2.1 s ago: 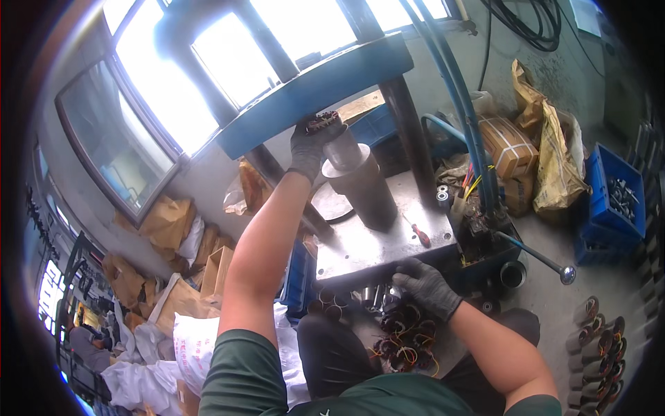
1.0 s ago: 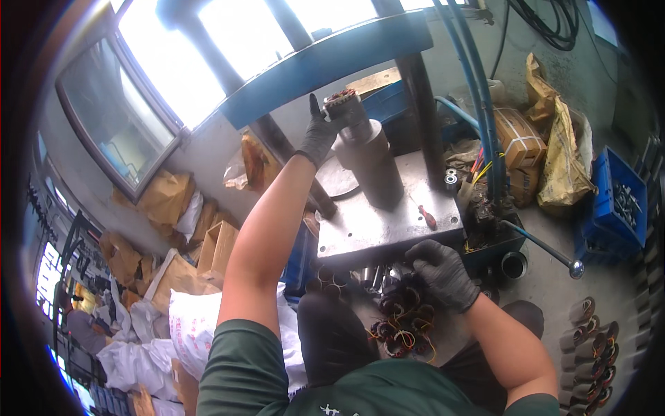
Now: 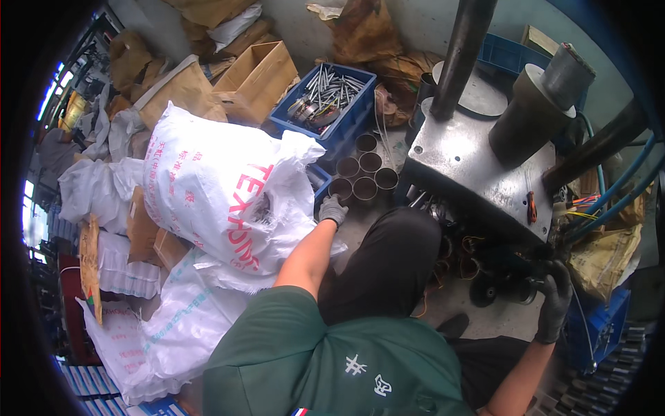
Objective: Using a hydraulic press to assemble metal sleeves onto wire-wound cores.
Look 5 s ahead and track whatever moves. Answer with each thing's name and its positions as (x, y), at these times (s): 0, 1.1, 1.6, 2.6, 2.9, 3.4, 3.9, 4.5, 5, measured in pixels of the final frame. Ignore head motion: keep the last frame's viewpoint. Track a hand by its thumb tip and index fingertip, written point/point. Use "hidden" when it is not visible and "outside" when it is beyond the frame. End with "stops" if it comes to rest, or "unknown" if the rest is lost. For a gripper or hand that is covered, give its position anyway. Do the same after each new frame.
shiny steel sleeve: (340, 190) (534, 208) (531, 224) (515, 190) (502, 177) (512, 187) (529, 93) (590, 41) (607, 53)
blue press lever with chrome knob: (584, 320) (584, 320) (584, 320) (584, 317) (590, 297) (600, 270) (594, 270) stops
left hand: (347, 209)/(336, 196) (490, 172)/(502, 168) (523, 221)/(526, 203) (501, 194)/(511, 188) (463, 159)/(497, 176) (482, 182)/(492, 188) (483, 108)/(489, 97) (554, 31)/(539, 10) (576, 43)/(555, 8)
right hand: (549, 277)/(555, 260) (541, 245)/(516, 218) (531, 250)/(513, 228) (591, 366)/(605, 362) (620, 331)/(626, 323) (646, 275)/(650, 272) (641, 276)/(645, 272) (640, 271)/(644, 267) (640, 270)/(644, 266)

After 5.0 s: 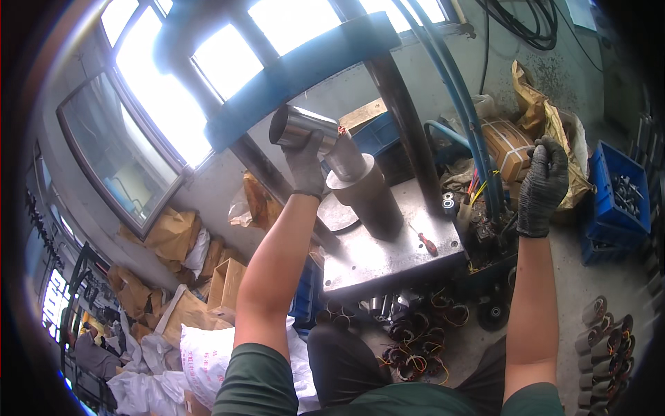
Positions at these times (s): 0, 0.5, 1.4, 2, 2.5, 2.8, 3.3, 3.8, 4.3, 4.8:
shiny steel sleeve: (304, 131) (315, 117) (321, 110) (329, 118) (327, 118) (327, 118) (328, 119) stops
blue press lever with chrome knob: (521, 214) (522, 215) (531, 238) (529, 272) (530, 270) (530, 271) (528, 270) (524, 218) (525, 269) (530, 275)
left hand: (318, 132)/(297, 124) (329, 114)/(313, 116) (338, 117)/(316, 114) (355, 140)/(333, 135) (356, 143)/(329, 137) (357, 143)/(328, 138) (357, 142)/(329, 135) (354, 143)/(334, 136) (342, 136)/(334, 129) (350, 139)/(338, 130)
right hand: (540, 148)/(541, 138) (542, 144)/(540, 139) (541, 217)/(534, 199) (534, 329)/(541, 326) (539, 320)/(550, 322) (539, 321)/(551, 322) (540, 321)/(548, 320) (534, 165)/(523, 158) (542, 317)/(536, 299) (535, 323)/(538, 315)

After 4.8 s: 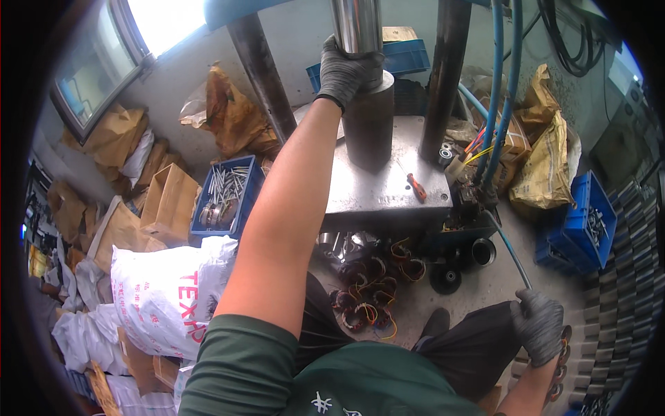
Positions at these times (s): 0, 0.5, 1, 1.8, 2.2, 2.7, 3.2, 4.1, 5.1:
dull grey metal support tube: (370, 76) (371, 77) (371, 79) (370, 80) (371, 80) (372, 82) (371, 82) (369, 83) (364, 153)
shiny steel sleeve: (357, 23) (359, 28) (359, 36) (362, 46) (362, 48) (362, 51) (362, 52) (361, 54) (336, 124)
blue press lever with chrome knob: (512, 255) (513, 254) (512, 253) (515, 248) (516, 251) (516, 250) (518, 250) (531, 231) (535, 200)
left hand: (376, 47)/(363, 34) (375, 51)/(348, 42) (376, 57)/(348, 41) (382, 58)/(350, 49) (381, 58)/(352, 49) (381, 59)/(356, 52) (379, 59)/(356, 52) (379, 61)/(357, 54) (359, 136)/(339, 108)
right hand: (517, 304)/(521, 296) (522, 305)/(523, 302) (521, 302)/(526, 303) (531, 300)/(528, 286) (529, 304)/(525, 295) (531, 302)/(527, 291) (531, 305)/(526, 293) (566, 233)/(563, 221) (580, 167)/(573, 150)

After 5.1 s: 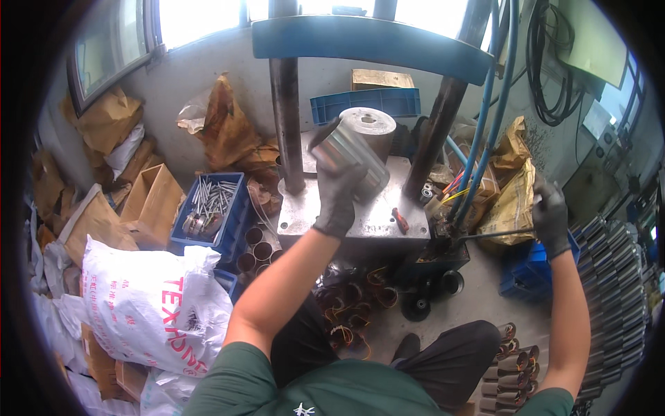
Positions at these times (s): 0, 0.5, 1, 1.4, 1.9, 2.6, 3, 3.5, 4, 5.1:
dull grey metal support tube: (372, 184) (352, 213) (347, 214) (381, 123) (368, 106) stops
shiny steel sleeve: (345, 156) (334, 195) (320, 187) (315, 181) (329, 183) (345, 190) (394, 229) (457, 322) (453, 349) (456, 331)
blue press lever with chrome knob: (502, 233) (501, 268) stops
left hand: (365, 169)/(348, 143) (342, 196)/(334, 188) (327, 187)/(325, 183) (317, 181)/(320, 181) (335, 183)/(334, 176) (352, 191)/(348, 183) (390, 247)/(386, 206) (378, 288)/(390, 271) (328, 314)/(338, 303) (338, 310)/(344, 301)
right hand: (542, 204)/(537, 191) (417, 259)/(415, 231) (359, 238)/(371, 194) (381, 151)/(403, 120) (377, 116)/(390, 102) (404, 131)/(404, 125) (413, 236)/(402, 222) (457, 328)/(453, 328) (456, 350)/(448, 351) (456, 325)/(458, 322)

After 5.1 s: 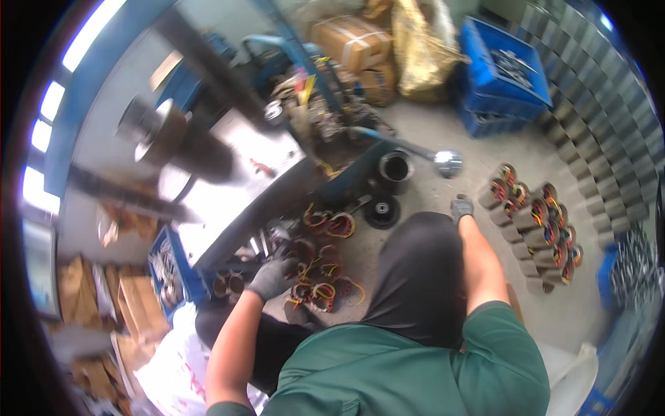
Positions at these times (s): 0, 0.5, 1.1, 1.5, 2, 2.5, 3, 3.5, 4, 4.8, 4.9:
shiny steel sleeve: (460, 202) (453, 140) (470, 198) hidden hidden hidden hidden hidden hidden hidden hidden
wire-wound stator core: hidden hidden hidden hidden hidden hidden (283, 265) (272, 184) (263, 191) (253, 193) (234, 197)
left hand: (298, 278)/(299, 265) (305, 268)/(306, 250) (304, 263)/(306, 245) (315, 264)/(316, 245) (344, 295)/(344, 284) (330, 291)/(329, 280) (264, 266)/(270, 256) (202, 201)/(187, 192) (270, 224)/(228, 177) (262, 212)/(221, 185) (247, 205)/(220, 177)
right hand: (455, 196)/(456, 191) (446, 141)/(445, 138) (462, 186)/(464, 183) (465, 189)/(467, 187) (490, 123)/(490, 123) (373, 177)/(347, 185) (312, 193)/(317, 205) (278, 156)/(261, 174) (281, 162)/(262, 161) (268, 153)/(276, 150) (278, 159)/(283, 138)

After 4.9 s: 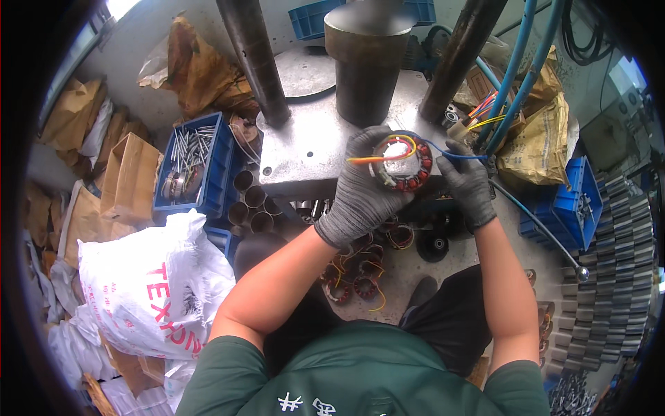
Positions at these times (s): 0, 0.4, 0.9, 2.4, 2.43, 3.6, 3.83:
wire-wound stator core: (401, 163) (387, 158) (378, 153) (379, 155) (380, 155) (378, 151) (398, 165)
orange-handled screwdriver: (419, 150) (426, 155) (495, 171) (473, 206) (477, 204) hidden hidden
left hand: (418, 185)/(392, 131) (395, 184)/(366, 126) (388, 176)/(356, 124) (392, 183)/(358, 128) (392, 182)/(359, 128) (394, 188)/(352, 123) (409, 209)/(360, 123)
right hand: (439, 159)/(447, 143) (419, 160)/(428, 158) (507, 187)/(516, 160) (456, 217)/(470, 215) (461, 211)/(474, 207) (432, 174)/(420, 161) (421, 163)/(413, 146)

